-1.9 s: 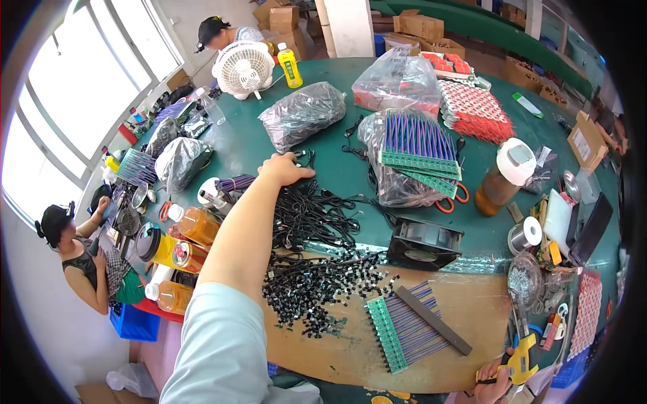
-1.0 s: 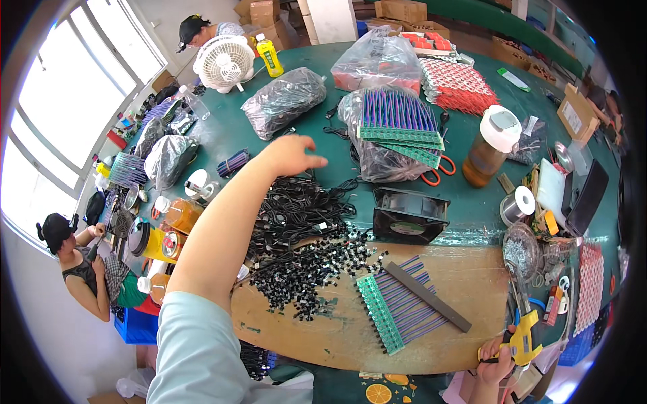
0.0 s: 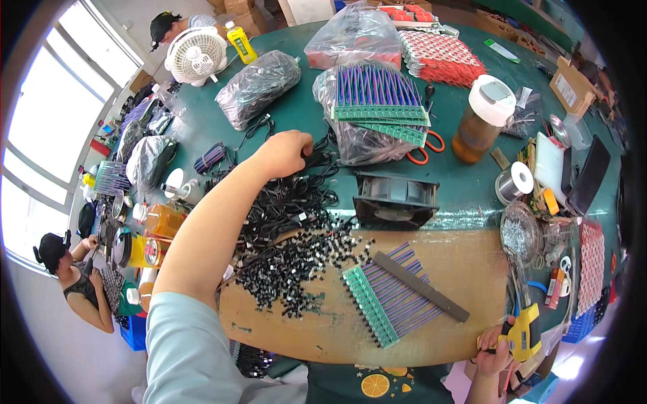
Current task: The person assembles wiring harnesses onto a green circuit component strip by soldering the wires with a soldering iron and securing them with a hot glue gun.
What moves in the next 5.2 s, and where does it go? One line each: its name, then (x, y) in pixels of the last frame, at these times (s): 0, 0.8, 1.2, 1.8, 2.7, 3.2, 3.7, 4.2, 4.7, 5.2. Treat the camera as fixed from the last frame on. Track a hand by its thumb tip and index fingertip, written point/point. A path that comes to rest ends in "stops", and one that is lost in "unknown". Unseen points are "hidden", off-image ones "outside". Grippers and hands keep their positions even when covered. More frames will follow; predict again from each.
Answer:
yellow soldering gun: (524, 323) (530, 325) (468, 357) (418, 338) (429, 330) (424, 330) (425, 324) (422, 323) (434, 326) (426, 329)
black USB cable: hidden (356, 328) hidden hidden (347, 270) (346, 270) (346, 269) (346, 270) (346, 270) hidden
left hand: (296, 157)/(302, 152) (335, 346)/(348, 334) (358, 341)/(366, 336) (368, 365)/(382, 359) (335, 276)/(343, 272) stops
right hand: (501, 341)/(509, 315) (503, 345)/(514, 312) (427, 373)/(436, 359) (385, 370)/(392, 343) (405, 369)/(409, 347) (404, 363)/(410, 335) (406, 359)/(410, 334) (405, 357)/(409, 333) (410, 360)/(415, 331) (407, 363)/(409, 343)

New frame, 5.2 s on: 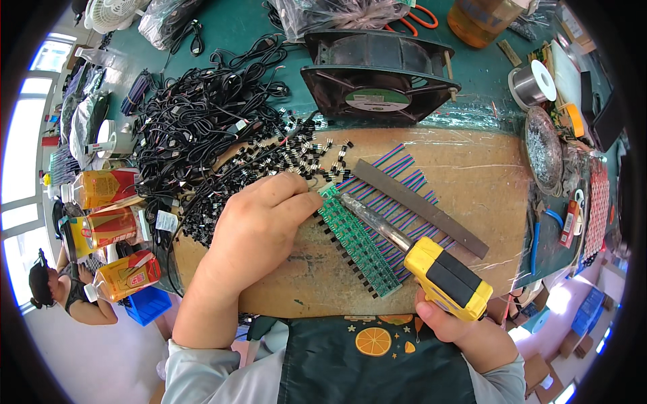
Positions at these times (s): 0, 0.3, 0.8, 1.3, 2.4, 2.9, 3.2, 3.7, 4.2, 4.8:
yellow soldering gun: (433, 265) (430, 264) (430, 262) (447, 261) (445, 256) (445, 256) (445, 257) (440, 261) stops
black USB cable: hidden hidden hidden hidden (121, 107) (109, 159) (179, 268) hidden hidden hidden
left hand: (298, 209)/(314, 198) (295, 214)/(315, 199) (295, 217)/(317, 201) (299, 217)/(315, 202) (106, 104)/(104, 97) (73, 146)/(72, 137) (160, 220)/(155, 204) (308, 215)/(318, 205) (302, 216)/(315, 208) (310, 213)/(318, 204)
right hand: (412, 311)/(413, 284) (410, 310)/(411, 282) (410, 307)/(413, 283) (416, 308)/(419, 270) (416, 302)/(417, 296) (414, 301)/(417, 282) (415, 302)/(417, 290) (412, 307)/(413, 296) (414, 311)/(418, 298) (417, 311)/(418, 271)

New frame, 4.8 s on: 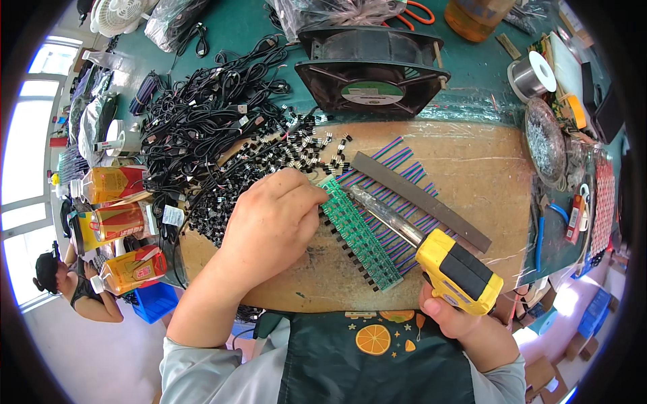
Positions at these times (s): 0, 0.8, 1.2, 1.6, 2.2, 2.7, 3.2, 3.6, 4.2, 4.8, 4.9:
yellow soldering gun: (444, 258) (444, 252) (440, 254) (439, 253) (440, 253) (441, 249) (438, 250) (435, 249) (431, 249) (446, 267) (441, 270)
right hand: (419, 306)/(421, 266) (420, 305)/(422, 263) (417, 305)/(420, 270) (418, 299)/(423, 297) (417, 304)/(418, 265) (419, 302)/(421, 259) (418, 302)/(419, 262) (415, 301)/(419, 264) (416, 300)/(417, 268) (415, 323)/(419, 303) (413, 322)/(416, 295)

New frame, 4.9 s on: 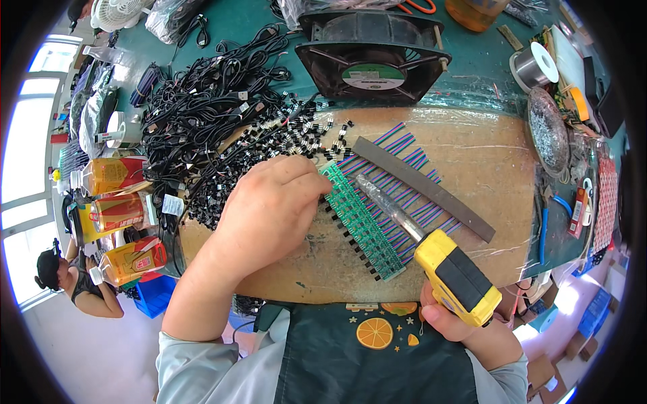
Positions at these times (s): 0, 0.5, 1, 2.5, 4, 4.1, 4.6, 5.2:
yellow soldering gun: (444, 261) (433, 256) (442, 252) (445, 241) (443, 248) (442, 249) (446, 252) (434, 253)
left hand: (312, 193)/(323, 186) (314, 197)/(323, 188) (312, 196)/(321, 188) (165, 133)/(167, 116) (304, 211)/(324, 194) stops
right hand: (415, 314)/(418, 286) (410, 307)/(414, 277) (415, 301)/(420, 297) (420, 291)/(425, 250) (411, 298)/(420, 297) (411, 298)/(421, 300) (413, 302)/(421, 299) (412, 305)/(418, 274)

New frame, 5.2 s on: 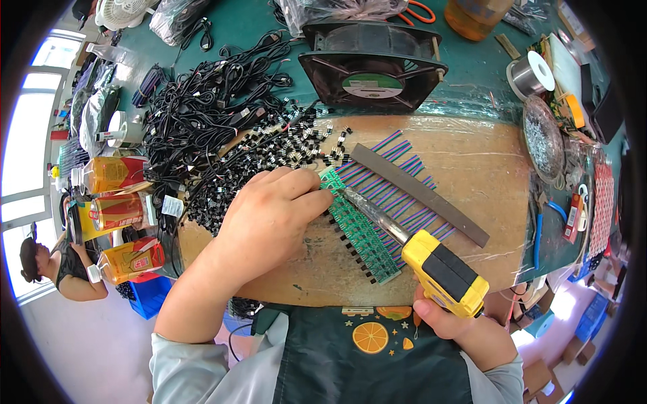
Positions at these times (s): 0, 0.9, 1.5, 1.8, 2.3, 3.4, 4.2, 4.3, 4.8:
yellow soldering gun: (430, 258) (439, 261) (435, 259) (431, 258) (546, 258) (440, 266) (442, 265) (441, 266) (446, 269)
right hand: (407, 308)/(414, 278) (411, 309)/(417, 296) (408, 309)/(412, 289) (408, 306)/(412, 284) (502, 291)/(517, 243) (410, 315)/(418, 308) stops

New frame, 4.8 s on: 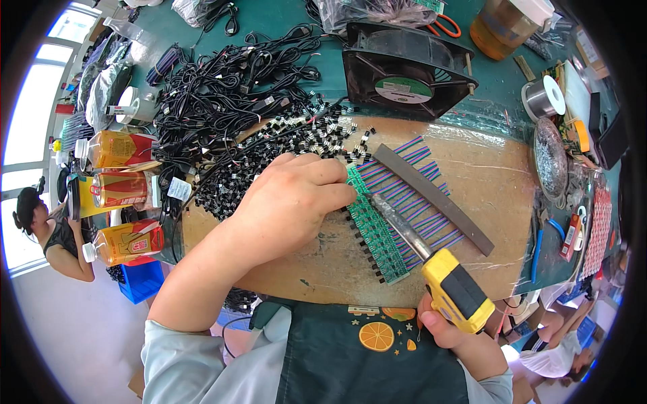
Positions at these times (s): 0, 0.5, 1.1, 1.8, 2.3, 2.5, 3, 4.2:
yellow soldering gun: (448, 275) (440, 274) (455, 270) (451, 265) (441, 275) (416, 262) (425, 272) (438, 279)
black USB cable: hidden hidden hidden (243, 108) (351, 284) (383, 297) (392, 300) (353, 198)
left hand: (325, 204)/(344, 198) (325, 203)/(344, 196) (324, 206)/(347, 196) (228, 105)/(230, 95) (319, 282)/(342, 271) (362, 299)/(384, 288) (372, 306)/(390, 298) (326, 212)/(345, 202)
right hand: (413, 316)/(419, 312) (409, 316)/(414, 302) (415, 319)/(426, 273) (418, 307)/(422, 307) (400, 316)/(408, 298) (386, 318)/(399, 268) (391, 309)/(400, 276) (408, 321)/(414, 305)

